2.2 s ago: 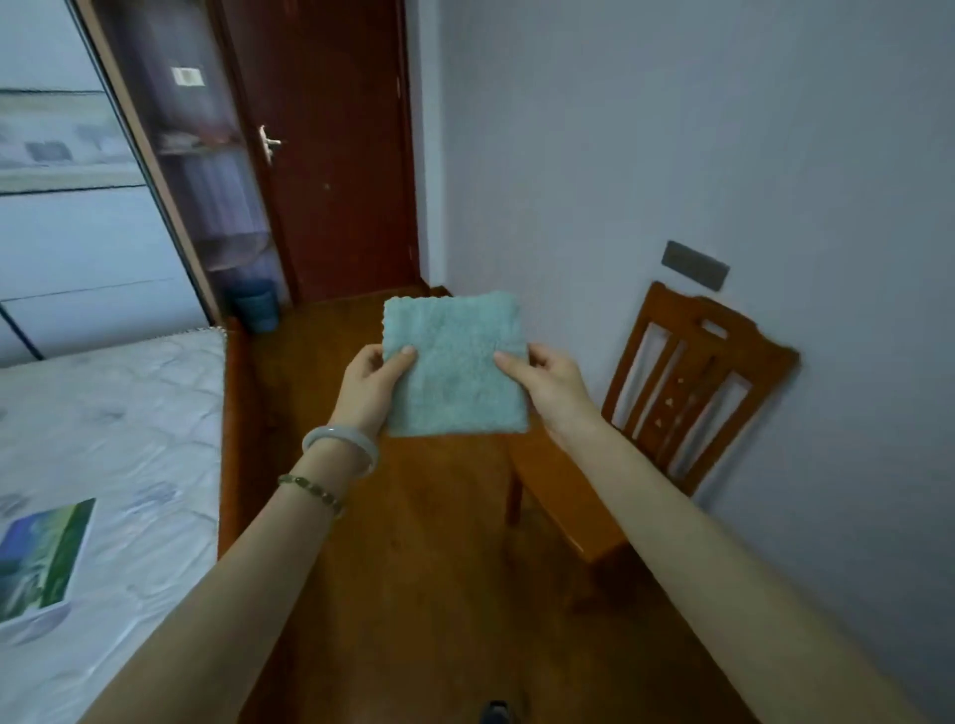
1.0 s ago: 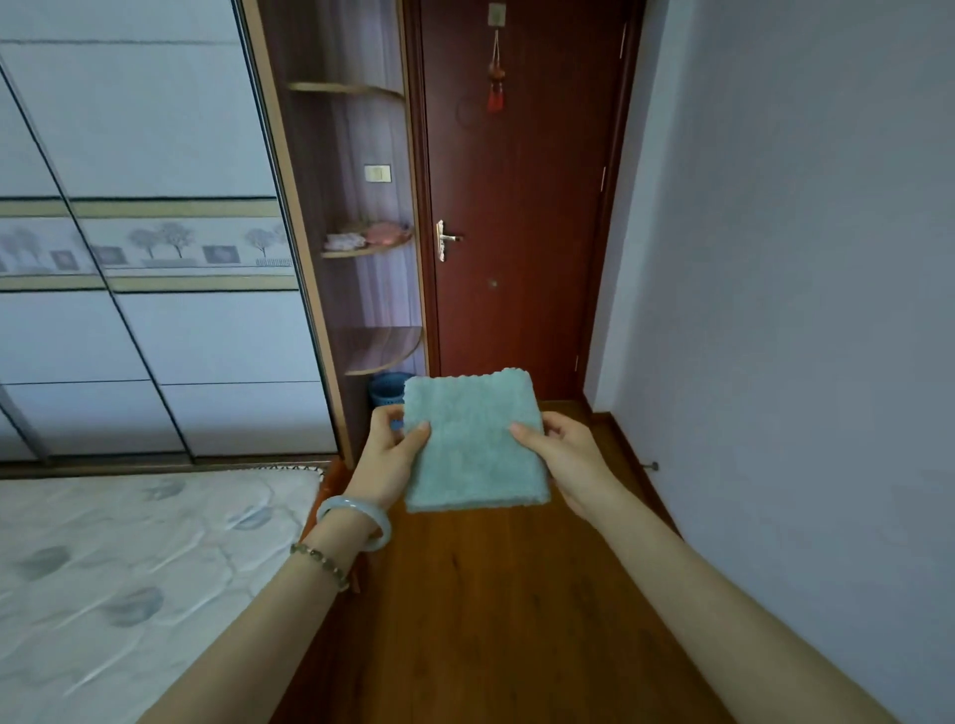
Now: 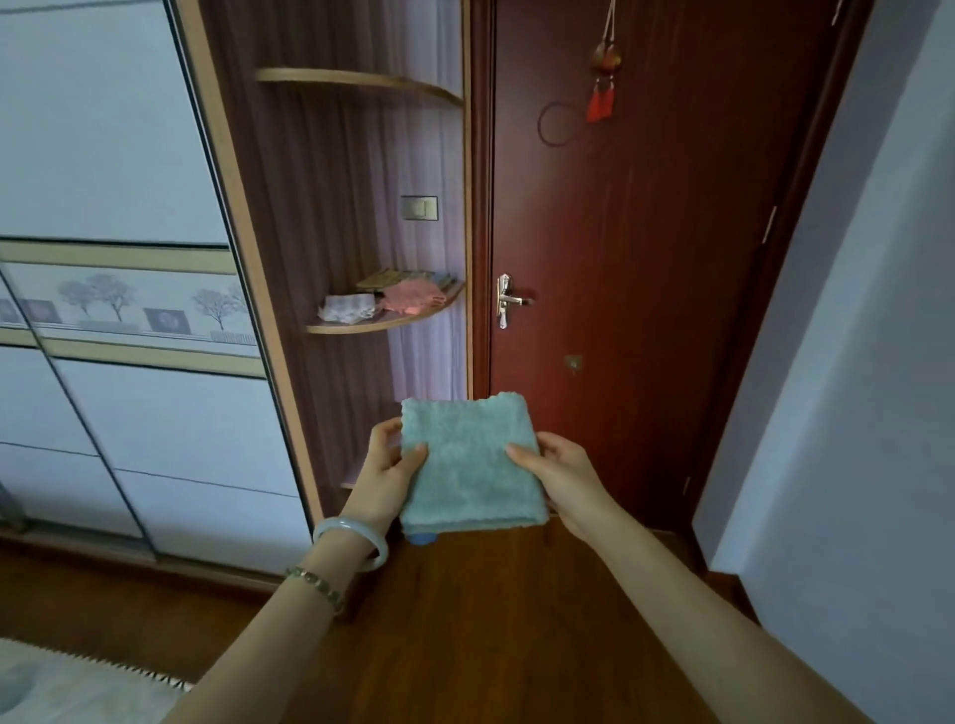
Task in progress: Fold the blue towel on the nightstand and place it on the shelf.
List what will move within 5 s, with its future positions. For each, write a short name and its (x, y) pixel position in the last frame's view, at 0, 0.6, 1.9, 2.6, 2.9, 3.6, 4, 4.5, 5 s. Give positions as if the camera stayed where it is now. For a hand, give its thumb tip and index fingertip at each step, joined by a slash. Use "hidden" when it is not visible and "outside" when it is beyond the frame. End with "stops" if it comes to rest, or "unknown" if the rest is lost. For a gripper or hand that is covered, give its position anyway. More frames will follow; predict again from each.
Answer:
folded light blue towel: (472, 463) (453, 332) (408, 296) (409, 295) (408, 290) (407, 249) (407, 280) (412, 291) (412, 293)
left hand: (426, 439)/(415, 418) (425, 325)/(416, 315) (387, 301)/(374, 291) (390, 294)/(376, 287) (389, 288)/(377, 282) (388, 250)/(387, 247) (385, 270)/(381, 280) (394, 283)/(386, 291) (405, 283)/(393, 296)
right hand: (504, 445)/(506, 441) (472, 321)/(473, 321) (417, 289)/(414, 285) (421, 284)/(422, 281) (421, 282)/(423, 274) (426, 251)/(424, 246) (425, 273)/(420, 272) (426, 285)/(433, 283) (424, 283)/(423, 288)

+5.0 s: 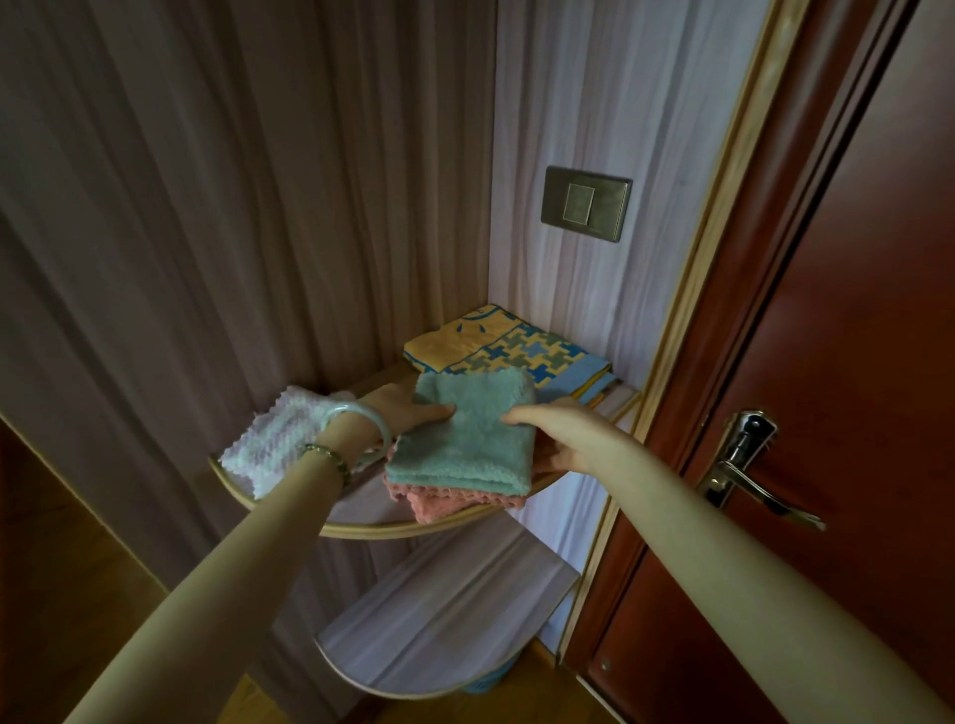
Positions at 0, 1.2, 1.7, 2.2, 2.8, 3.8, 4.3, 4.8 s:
folded light blue towel: (467, 430) (455, 427) (454, 442) (462, 430) (482, 318) (482, 320) (486, 321) (492, 311)
folded salmon pink towels: (452, 499) (452, 499) (452, 499) (484, 489) (508, 374) (508, 359) stops
left hand: (458, 405)/(432, 416) (419, 421)/(372, 410) (460, 428)/(439, 438) (420, 442)/(417, 451) (459, 344)/(459, 349) (488, 319)/(470, 297) (500, 332)/(460, 305) (365, 351)/(342, 357)
right hand: (498, 422)/(503, 420) (479, 406)/(480, 359) (463, 427)/(450, 391) (496, 414)/(501, 430) (518, 305)/(514, 311) (492, 324)/(485, 323) (490, 319)/(486, 301) (415, 326)/(405, 329)

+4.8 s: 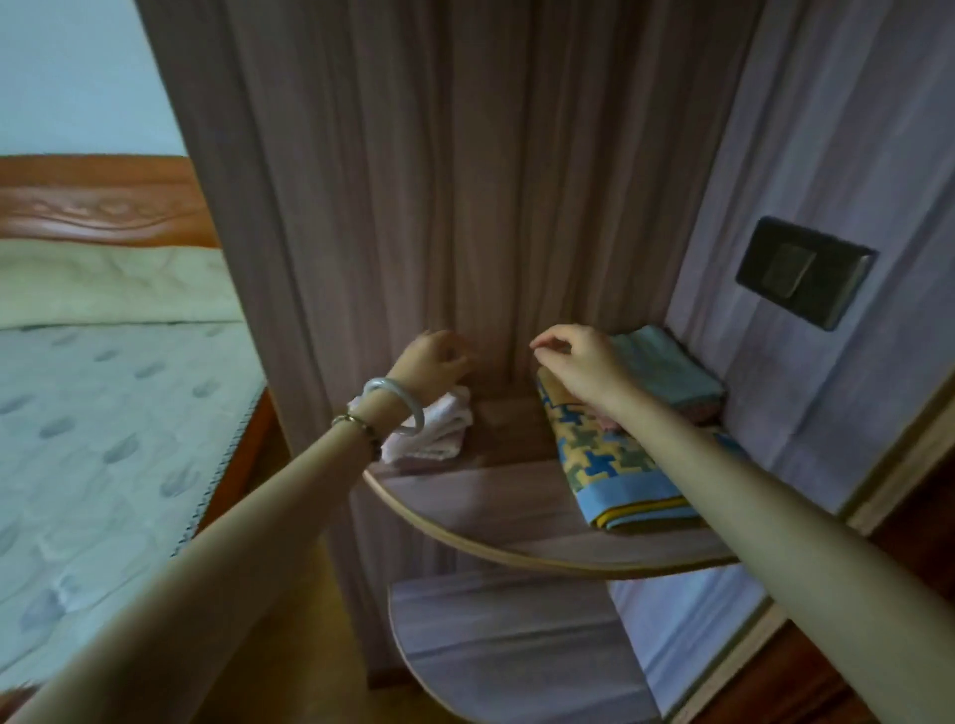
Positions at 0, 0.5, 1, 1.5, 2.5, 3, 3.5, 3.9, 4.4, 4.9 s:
pink and white striped cloth: (422, 422) (410, 410) (388, 342) (426, 405) (421, 413) (436, 402) (662, 406) (712, 453) (697, 451) (695, 469)
gray and white striped cloth: (440, 446) (440, 446) (440, 446) (440, 446) (440, 446) (433, 450) (637, 450) (676, 482) (663, 481) (666, 492)
left hand: (480, 357)/(466, 356) (366, 413)/(356, 425) (366, 344)/(378, 361) (403, 401)/(396, 399) (411, 388)/(418, 382) (422, 389)/(412, 397) (615, 404)/(619, 385) (666, 432)/(639, 415) (658, 406)/(632, 383) (655, 430)/(662, 382)
right hand: (537, 351)/(529, 350) (430, 382)/(447, 391) (406, 326)/(406, 325) (443, 407)/(468, 405) (440, 394)/(453, 383) (453, 401)/(456, 401) (683, 425)/(687, 421) (721, 469)/(737, 471) (742, 442)/(795, 463) (664, 419)/(668, 383)

